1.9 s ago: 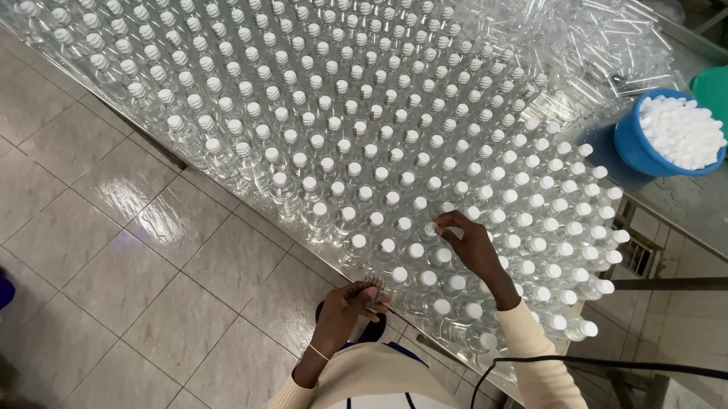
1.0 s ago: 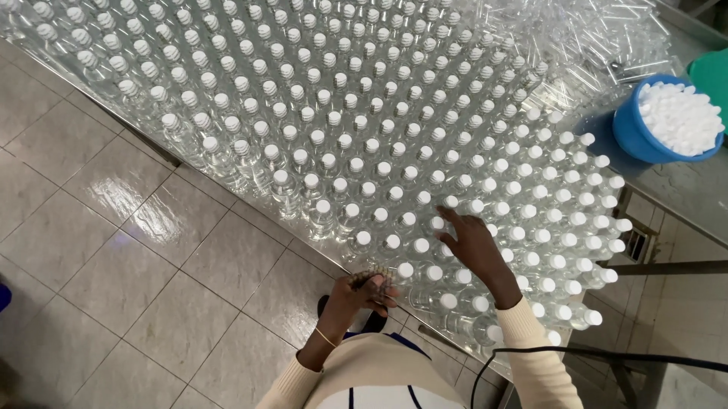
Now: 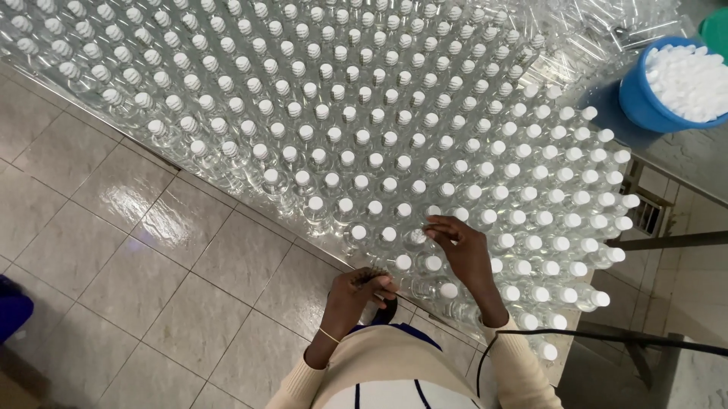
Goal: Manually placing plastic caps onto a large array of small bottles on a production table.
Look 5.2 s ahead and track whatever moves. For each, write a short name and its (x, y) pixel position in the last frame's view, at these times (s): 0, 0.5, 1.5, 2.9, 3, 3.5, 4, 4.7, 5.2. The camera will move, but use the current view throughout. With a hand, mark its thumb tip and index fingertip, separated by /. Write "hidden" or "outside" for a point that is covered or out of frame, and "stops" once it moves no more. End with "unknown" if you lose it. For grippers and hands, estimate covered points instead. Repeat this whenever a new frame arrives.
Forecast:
small stack of clear printed cap seals: (373, 279) (368, 281) (380, 287) (379, 285) (381, 280) (385, 278) (355, 284) (366, 299) (420, 322)
left hand: (387, 278)/(391, 282) (380, 276)/(386, 279) (381, 272)/(400, 285) (378, 282)/(388, 265) (382, 277)/(391, 260) (382, 275)/(392, 255) (356, 271)/(373, 271) (370, 292)/(388, 288) (441, 333)/(438, 325)
right hand: (427, 235)/(427, 219) (417, 239)/(417, 228) (405, 278)/(405, 255) (405, 261)/(400, 250) (402, 268)/(401, 254) (397, 272)/(402, 254) (399, 271)/(398, 252) (408, 271)/(408, 243) (433, 330)/(424, 303)

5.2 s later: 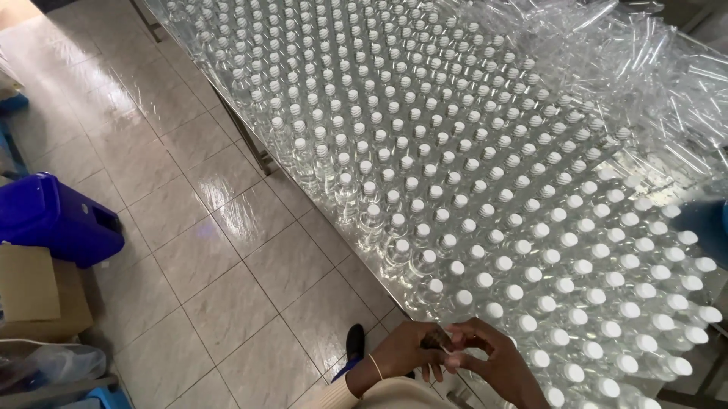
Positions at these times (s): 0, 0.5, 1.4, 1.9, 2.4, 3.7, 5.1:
small stack of clear printed cap seals: (436, 341) (452, 345) (412, 313) (416, 307) (413, 301) hidden hidden
clear cap seal: hidden (464, 340) (466, 287) (465, 295) (463, 295) (468, 294) hidden
clear cap seal: hidden hidden hidden hidden hidden (490, 258) (470, 276)
left hand: (453, 358)/(452, 351) (458, 340)/(469, 338) (421, 311)/(429, 312) (422, 303)/(433, 306) (415, 295)/(429, 300) (378, 292)/(386, 275) (321, 306)/(337, 293)
right hand: (446, 357)/(445, 330) (461, 345)/(464, 328) (471, 283)/(469, 275) (459, 300)/(470, 287) (457, 305)/(466, 284) (496, 265)/(490, 252) (464, 281)/(466, 267)

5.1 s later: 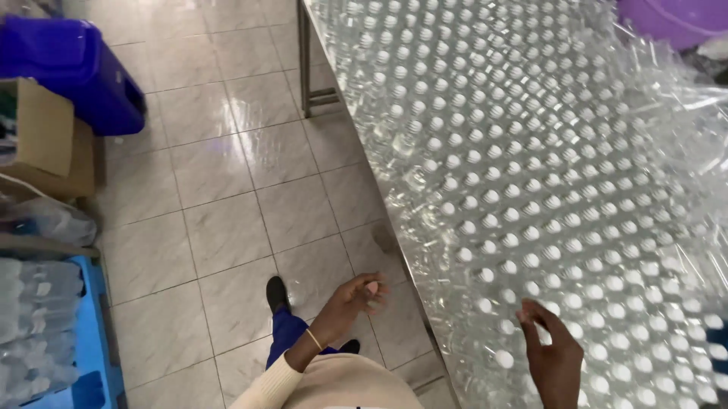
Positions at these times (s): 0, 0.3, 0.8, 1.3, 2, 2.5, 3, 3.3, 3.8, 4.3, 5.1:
left hand: (372, 286)/(384, 277) (264, 168)/(307, 167) (79, 87)/(85, 55) outside outside outside outside outside outside outside outside
right hand: (517, 316)/(521, 302) (287, 252)/(281, 227) (134, 57)/(107, 58) outside/(4, 11) outside outside outside outside outside outside outside

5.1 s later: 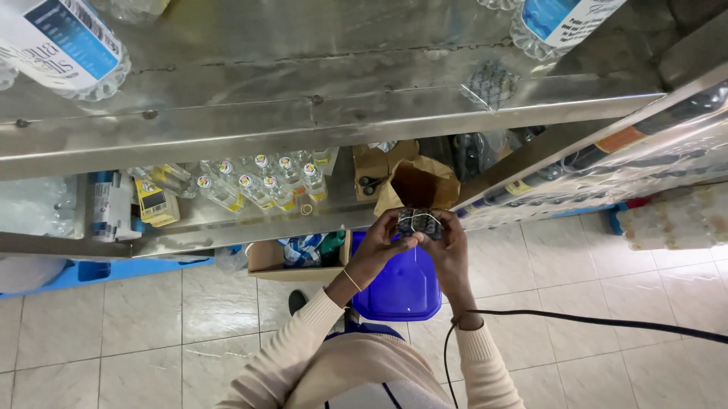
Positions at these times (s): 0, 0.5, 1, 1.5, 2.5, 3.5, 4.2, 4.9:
rubber-banded bundle of printed cap seals: (419, 224) (404, 233) (407, 260) (389, 257) (383, 266) (386, 260) (399, 266) (427, 252)
dark stack of printed cap seals: hidden hidden hidden hidden hidden hidden (416, 257) (483, 264)
left hand: (415, 240)/(411, 209) (403, 245)/(401, 216) (393, 244)/(413, 222) (392, 257)/(400, 224) (392, 271)/(374, 219) (383, 244)/(384, 223) (397, 245)/(399, 231) (434, 223)/(437, 223)
right hand: (417, 233)/(430, 210) (423, 234)/(421, 230) (429, 243)/(423, 244) (402, 256)/(404, 249) (393, 262)/(384, 242) (395, 270)/(393, 251) (412, 265)/(417, 253) (487, 267)/(493, 268)

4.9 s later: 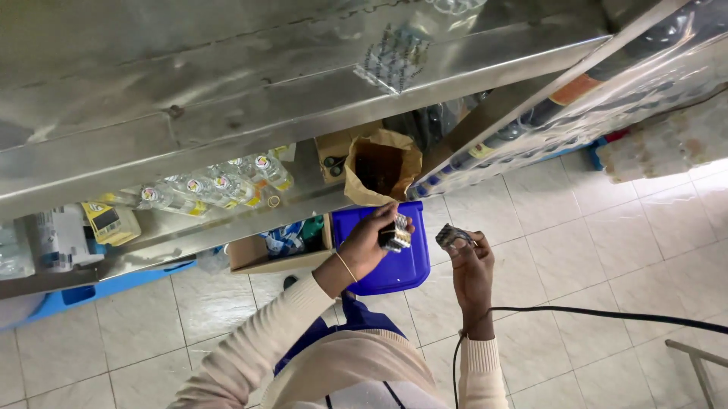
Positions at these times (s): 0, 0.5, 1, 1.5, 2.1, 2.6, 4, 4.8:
dark stack of printed cap seals: (454, 237) (449, 266) (405, 273) outside outside outside outside outside
left hand: (397, 204)/(402, 202) (416, 168)/(414, 167) (379, 207)/(389, 198) outside outside outside outside outside
right hand: (458, 240)/(465, 241) (453, 269)/(458, 265) (407, 274)/(409, 266) outside outside outside outside outside

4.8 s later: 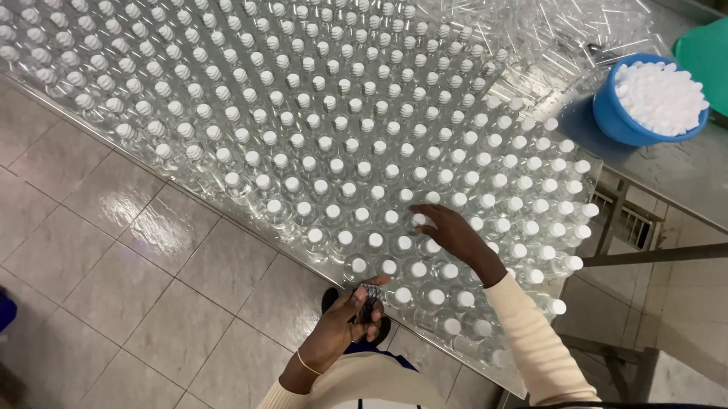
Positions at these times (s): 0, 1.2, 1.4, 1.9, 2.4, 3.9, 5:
dark stack of printed cap seals: (369, 300) (384, 269) (392, 266) (376, 256) (375, 257) (404, 250) (371, 251)
clear cap seal: (419, 219) (402, 195) (402, 195) (402, 195) (402, 195) hidden hidden
clear cap seal: hidden hidden (408, 255) (431, 190) (432, 196) hidden hidden
clear cap seal: hidden hidden hidden hidden hidden (416, 238) (446, 164)
left hand: (361, 291)/(386, 279) (391, 257)/(417, 261) (399, 254)/(416, 262) (375, 240)/(394, 239) (376, 241)/(395, 240) (409, 238)/(422, 249) (372, 232)/(390, 234)
right hand: (419, 229)/(409, 208) (399, 267)/(397, 252) (412, 254)/(410, 244) (433, 188)/(429, 177) (432, 200)/(433, 187) (416, 244)/(412, 227) (450, 162)/(447, 155)

